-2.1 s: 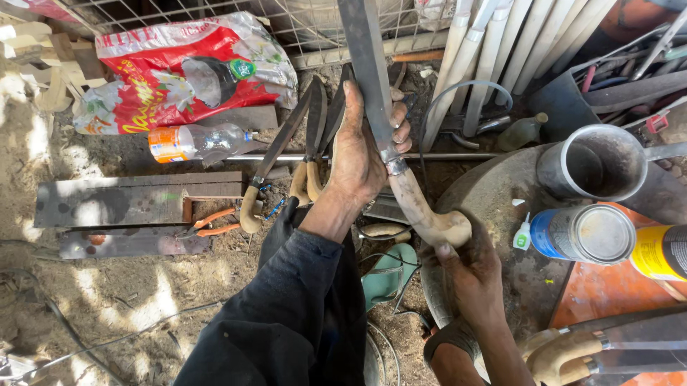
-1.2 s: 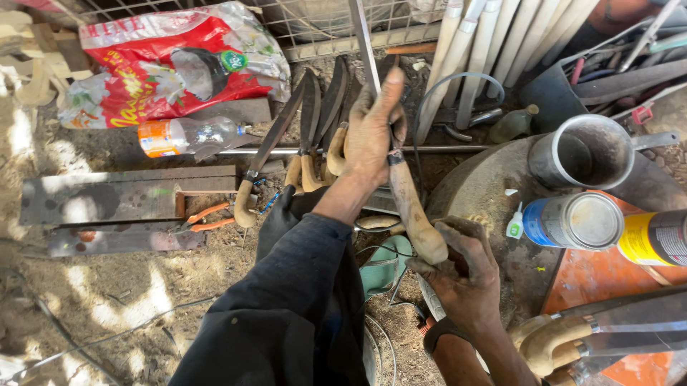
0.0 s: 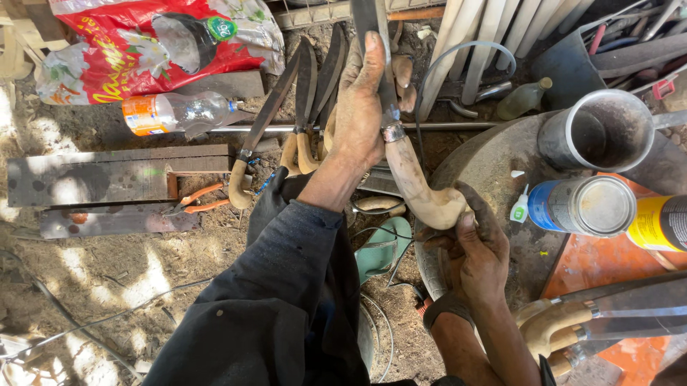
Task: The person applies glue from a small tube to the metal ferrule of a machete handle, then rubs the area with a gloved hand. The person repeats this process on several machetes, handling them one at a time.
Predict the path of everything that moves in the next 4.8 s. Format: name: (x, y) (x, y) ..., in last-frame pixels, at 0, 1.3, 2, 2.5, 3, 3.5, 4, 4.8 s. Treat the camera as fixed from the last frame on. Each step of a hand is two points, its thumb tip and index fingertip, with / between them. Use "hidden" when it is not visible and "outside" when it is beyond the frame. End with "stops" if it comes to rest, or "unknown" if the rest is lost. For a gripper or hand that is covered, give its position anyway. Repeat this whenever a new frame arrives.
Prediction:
machete with curved wooden handle: (390, 116) (425, 108) (398, 107) (381, 98) (268, 96) (246, 135) (243, 149) (243, 149)
machete with curved wooden handle: (303, 118) (303, 118) (303, 118) (303, 118) (303, 118) (303, 118) (304, 106) (358, 65)
left hand: (364, 45)/(391, 58) (403, 53)/(418, 32) (408, 34)/(389, 19) (376, 31)/(388, 28) (257, 45)/(265, 42) (245, 132)/(245, 126) (311, 121)/(299, 115) (371, 92)/(394, 78)
right hand: (463, 216)/(453, 191) (461, 220)/(418, 213) (403, 245)/(420, 192) (405, 229)/(427, 189) (414, 234)/(414, 205) (412, 225)/(413, 201) (409, 224)/(408, 206) (403, 241)/(409, 194)

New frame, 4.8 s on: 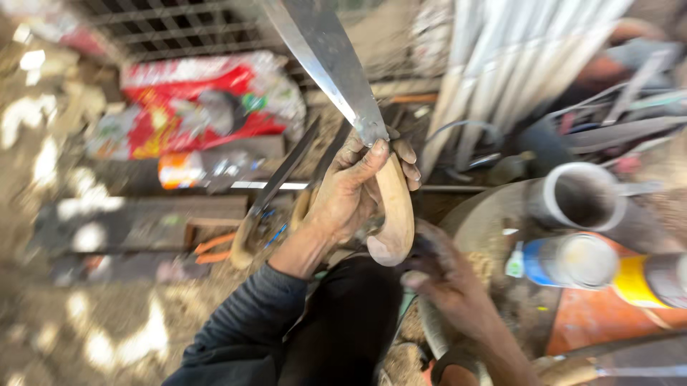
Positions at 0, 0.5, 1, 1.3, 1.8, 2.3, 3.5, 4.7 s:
machete with curved wooden handle: (372, 131) (499, 159) (436, 152) (442, 148) (434, 162) (437, 176) (272, 168) (263, 190)
machete with curved wooden handle: hidden hidden (325, 165) (325, 165) (325, 165) (325, 165) (325, 165) (289, 164)
left hand: (382, 149)/(399, 138) (459, 64)/(498, 57) (404, 69)/(453, 79) (401, 66)/(454, 71) (408, 84)/(438, 112) (412, 116)/(438, 144) (283, 176)/(267, 153) (290, 200)/(280, 187)
right hand: (412, 272)/(416, 230) (453, 270)/(464, 241) (470, 281)/(507, 231) (479, 282)/(514, 240) (454, 298)/(487, 264) (465, 285)/(491, 249) (437, 250)/(438, 239) (432, 251)/(432, 240)

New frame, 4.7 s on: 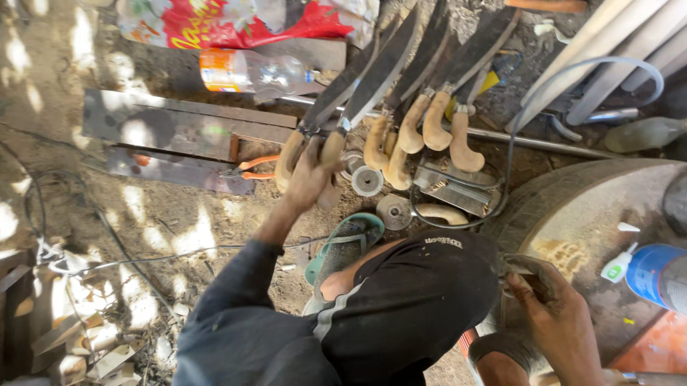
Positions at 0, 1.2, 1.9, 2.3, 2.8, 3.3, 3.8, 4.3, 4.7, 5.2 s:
machete with curved wooden handle: (350, 116) outside outside outside outside (385, 122) (337, 110) (313, 120) stops
machete with curved wooden handle: hidden hidden hidden hidden hidden hidden hidden (404, 125) (396, 115) (388, 147)
left hand: (344, 165)/(333, 143) outside outside outside outside (418, 125)/(395, 86) (356, 110)/(350, 97) (363, 122)/(367, 94) (402, 117)/(393, 100) (396, 161)/(393, 155)
right hand: (513, 279)/(513, 261) outside/(607, 293) (624, 376)/(559, 294) (616, 359)/(546, 290) (599, 344)/(533, 295) (551, 306)/(515, 270) (521, 286)/(506, 269) (516, 284)/(510, 270) (522, 283)/(515, 269) (517, 282)/(509, 266)

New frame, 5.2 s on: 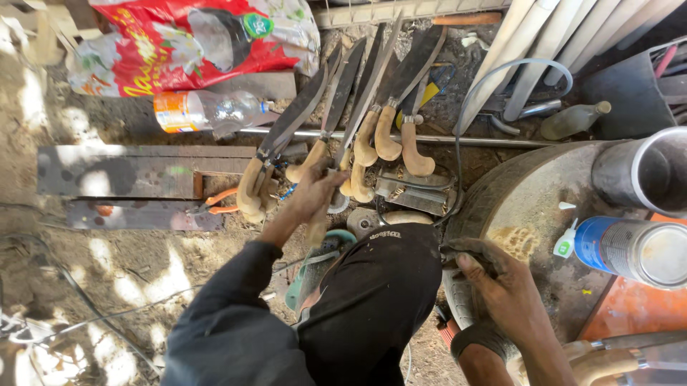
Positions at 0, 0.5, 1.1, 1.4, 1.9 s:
machete with curved wooden handle: (340, 159) (513, 193) (656, 177) (620, 173) (606, 181)
left hand: (348, 170)/(346, 166) (554, 160)/(573, 165) outside outside outside
right hand: (461, 259)/(455, 247) (450, 320)/(452, 273) (548, 343)/(549, 272) (545, 338)/(554, 248) (546, 329)/(526, 255)

